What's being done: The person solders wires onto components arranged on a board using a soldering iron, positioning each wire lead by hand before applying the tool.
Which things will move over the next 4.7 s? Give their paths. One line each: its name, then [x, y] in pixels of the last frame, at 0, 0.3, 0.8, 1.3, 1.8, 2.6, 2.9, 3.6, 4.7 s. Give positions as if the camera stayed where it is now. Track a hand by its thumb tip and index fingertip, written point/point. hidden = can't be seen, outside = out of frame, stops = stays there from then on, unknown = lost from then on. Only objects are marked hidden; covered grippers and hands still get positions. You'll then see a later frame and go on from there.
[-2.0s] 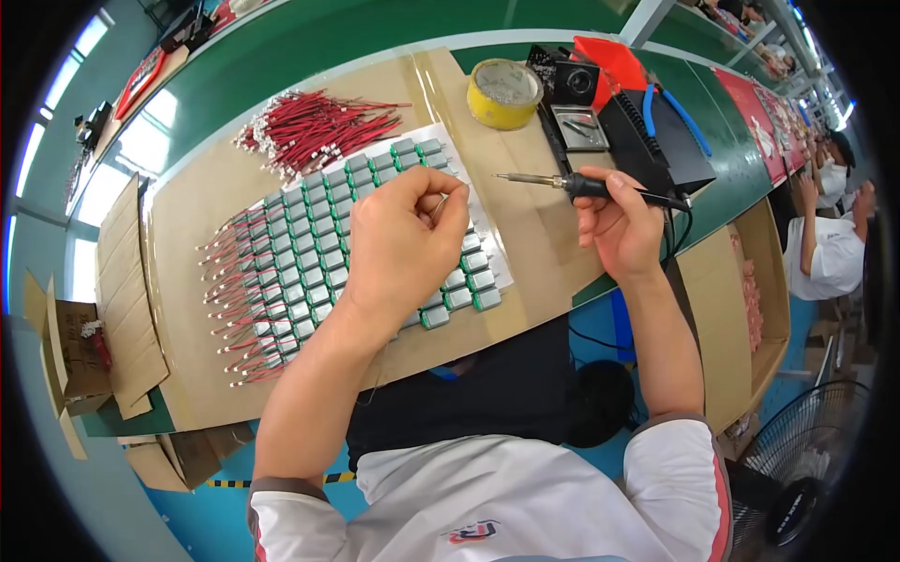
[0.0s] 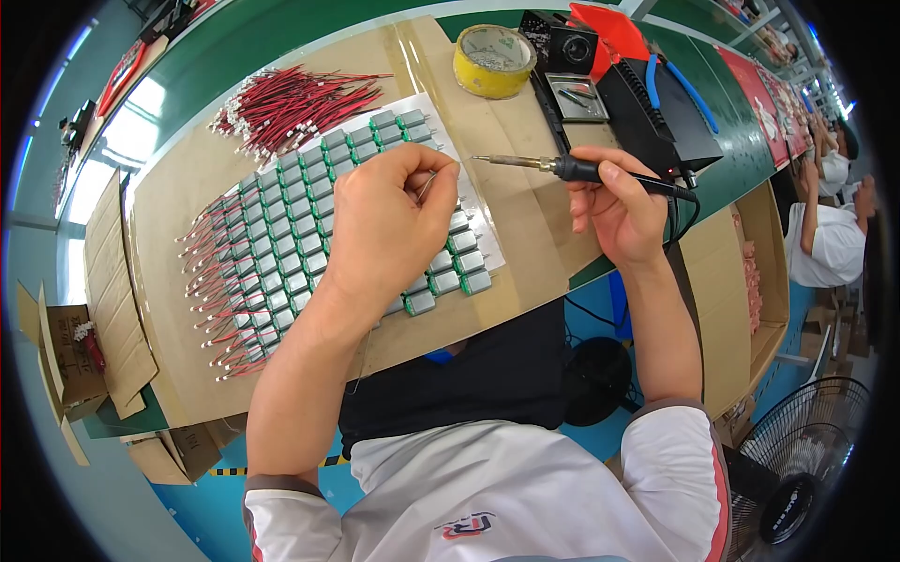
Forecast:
black soldering iron: hidden [579, 168] [577, 138] [574, 134] [568, 141] [565, 144] [565, 145] [564, 146] [546, 106]
thin solder wire: [458, 163] [460, 162] [446, 142] [431, 139] [442, 149] [445, 149] [446, 151] [447, 152] hidden
left hand: [447, 175]/[442, 175] [452, 171]/[447, 169] [441, 154]/[428, 159] [430, 151]/[420, 157] [436, 162]/[426, 167] [437, 161]/[429, 165] [438, 163]/[430, 166] [441, 163]/[432, 167] [451, 316]/[448, 302]

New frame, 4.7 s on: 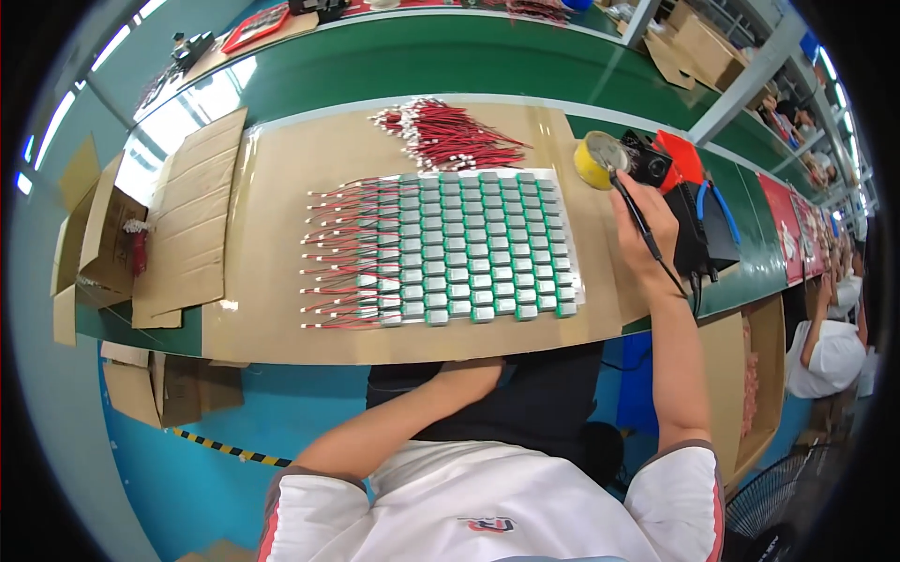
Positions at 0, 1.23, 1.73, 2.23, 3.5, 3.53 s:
black soldering iron: [630, 205] [543, 148] [537, 152] [531, 155] [500, 168] [500, 168]
red and black wire lead with white connector: hidden hidden [413, 139] [464, 186] [453, 189] [447, 188]
left hand: [507, 352]/[508, 340] [418, 162]/[409, 156] [408, 143]/[403, 139] [441, 197]/[440, 193] [437, 197]/[440, 191] [432, 194]/[433, 189]
right hand: [617, 196]/[620, 171] [529, 161]/[517, 146] [523, 167]/[510, 150] [502, 175]/[499, 148] [474, 188]/[466, 161] [476, 185]/[467, 157]

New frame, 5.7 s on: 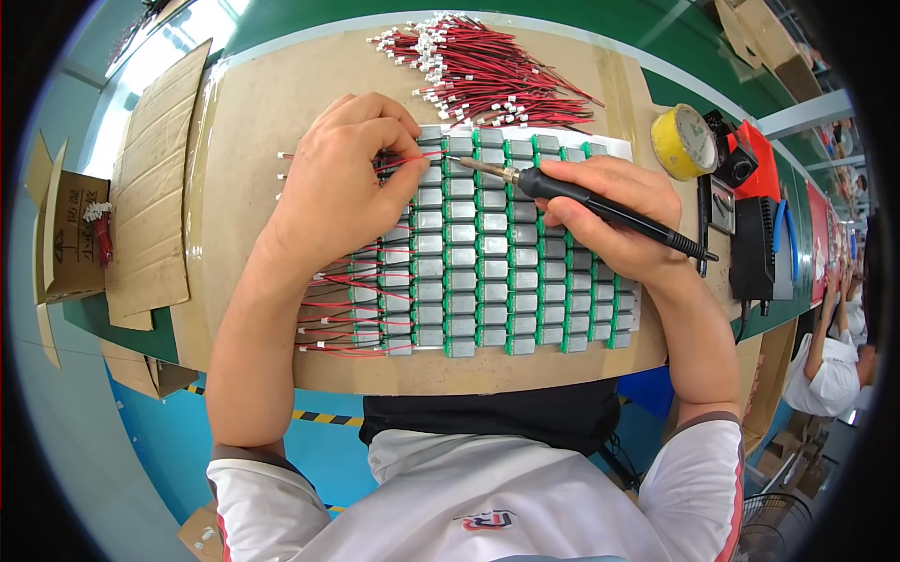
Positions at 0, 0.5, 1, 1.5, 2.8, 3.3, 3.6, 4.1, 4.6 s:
right hand: [551, 210]/[544, 165] [552, 211]/[545, 166] [563, 206]/[550, 160] [564, 212]/[563, 168] [562, 216]/[558, 172] [556, 222]/[550, 180] stops

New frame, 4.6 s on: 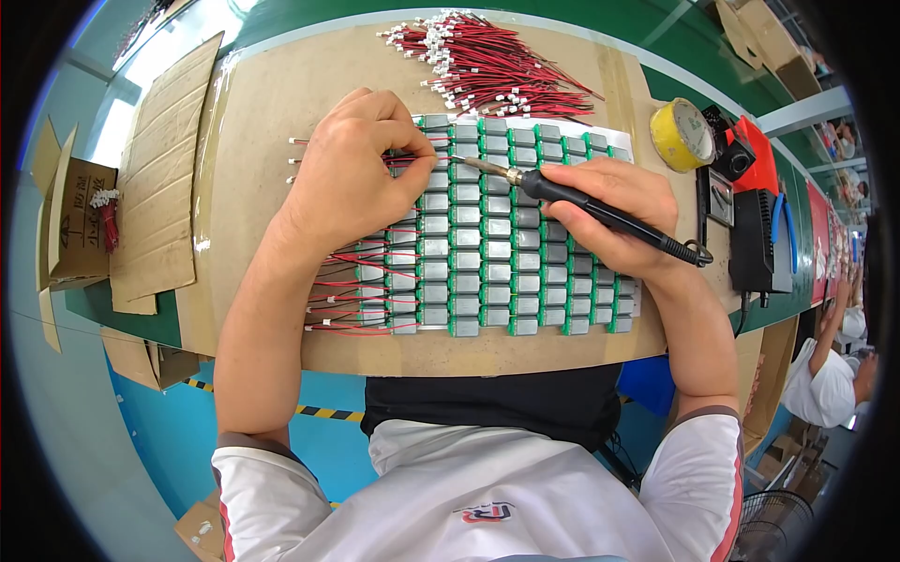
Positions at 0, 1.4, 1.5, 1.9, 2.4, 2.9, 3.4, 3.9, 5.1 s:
black soldering iron: [571, 197] [582, 94] [584, 95] [602, 87] [570, 98] [542, 117] [575, 100] [529, 148] [587, 178]
red and black wire lead with white connector: [399, 159] [402, 153] [404, 152] [404, 151] [405, 137] hidden hidden hidden hidden
red and black wire lead with white connector: hidden hidden hidden [553, 72] [503, 89] [477, 110] [470, 116] [454, 141] [406, 161]
left hand: [417, 159]/[418, 151] [423, 155]/[424, 150] [422, 155]/[422, 150] [421, 156]/[420, 148] [445, 134]/[439, 98] [453, 116]/[456, 103] [430, 121]/[423, 116] [440, 157]/[442, 133] [430, 170]/[415, 169]
right hand: [554, 210]/[548, 168] [560, 96]/[548, 75] [563, 94]/[552, 73] [574, 92]/[570, 68] [545, 101]/[533, 76] [519, 119]/[505, 101] [527, 137]/[527, 78] [489, 175]/[479, 135] [552, 202]/[546, 134]

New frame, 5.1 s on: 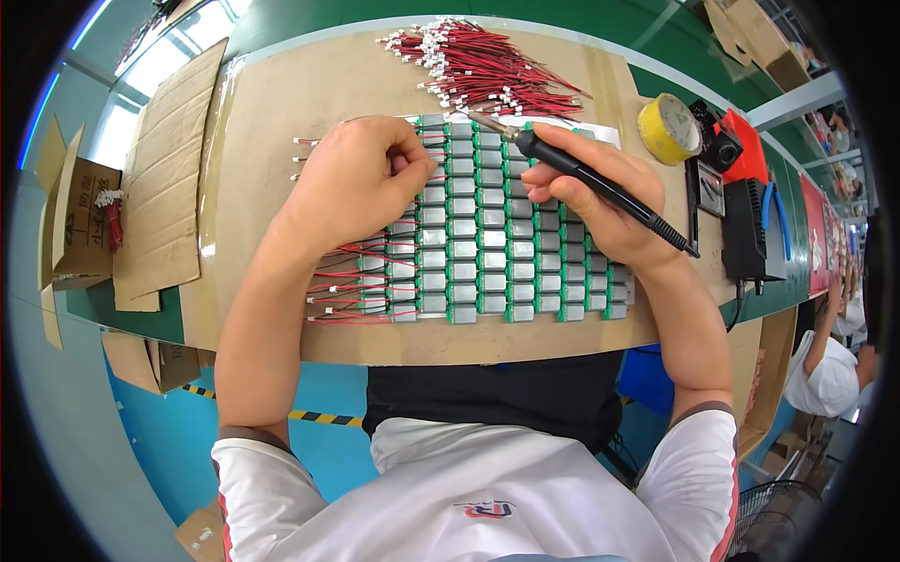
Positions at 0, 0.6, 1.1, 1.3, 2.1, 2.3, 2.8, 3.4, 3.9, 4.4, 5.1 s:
black soldering iron: [574, 169] [569, 191] [567, 193] [566, 194] [569, 191] [570, 194] [573, 193] [573, 190] [573, 196] [567, 202] [566, 203]
right hand: [542, 192]/[534, 130] [550, 200]/[540, 162] [547, 203]/[536, 164] [545, 204]/[539, 166] [547, 203]/[541, 166] [550, 206]/[544, 167] [555, 206]/[547, 166] [562, 199]/[545, 163] [554, 209]/[546, 172] [552, 214]/[542, 176] [552, 214]/[540, 177]

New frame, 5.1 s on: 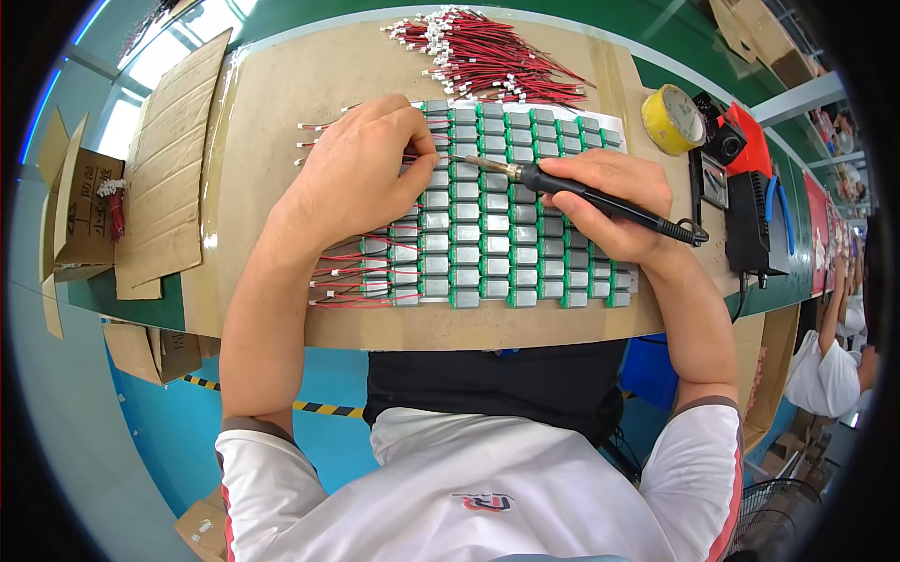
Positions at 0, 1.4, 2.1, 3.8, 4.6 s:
black soldering iron: [571, 188] [568, 82] [564, 120] [545, 146] [576, 191]
red and black wire lead with white connector: hidden hidden [516, 132] [472, 164] [409, 162]
left hand: [423, 156]/[410, 149] [424, 154]/[417, 153] [430, 157]/[417, 127] [459, 171]/[462, 161] [421, 160]/[415, 156]
right hand: [557, 200]/[545, 162] [545, 84]/[535, 66] [534, 141]/[521, 105] [498, 172]/[500, 127] [568, 201]/[550, 164]

